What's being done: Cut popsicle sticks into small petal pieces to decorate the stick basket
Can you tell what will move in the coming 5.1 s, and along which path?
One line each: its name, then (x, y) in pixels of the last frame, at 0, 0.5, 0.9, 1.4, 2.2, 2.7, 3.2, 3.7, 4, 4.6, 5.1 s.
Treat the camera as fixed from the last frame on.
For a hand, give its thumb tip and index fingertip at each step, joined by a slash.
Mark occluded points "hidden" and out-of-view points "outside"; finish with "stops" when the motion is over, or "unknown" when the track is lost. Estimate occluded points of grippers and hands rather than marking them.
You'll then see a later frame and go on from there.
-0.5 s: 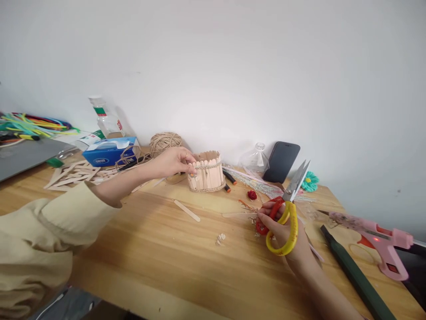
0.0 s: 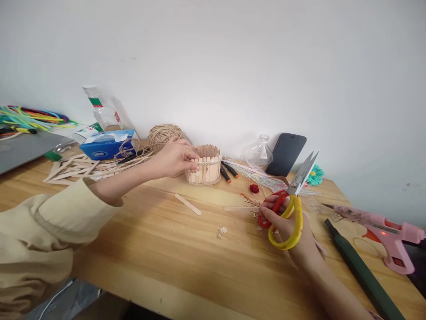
scissors with red and yellow handles: (290, 199) (290, 198) (290, 198) (290, 198) (291, 198) (292, 199) (287, 203) (282, 207) (277, 214) (271, 219) (268, 219)
wooden popsicle stick: (242, 208) (242, 208) (243, 207) (243, 206) (244, 205) (244, 205) (251, 209) (245, 185) (246, 179) (248, 187) (247, 188)
left hand: (199, 167)/(197, 168) (203, 161)/(201, 164) (202, 160)/(204, 164) (209, 169)/(210, 169) (218, 227)/(219, 231) (207, 213)/(212, 215) (244, 210)/(245, 208) (251, 190)/(252, 184) (251, 179)/(248, 185) (250, 186)/(246, 192) (253, 186)/(247, 195)

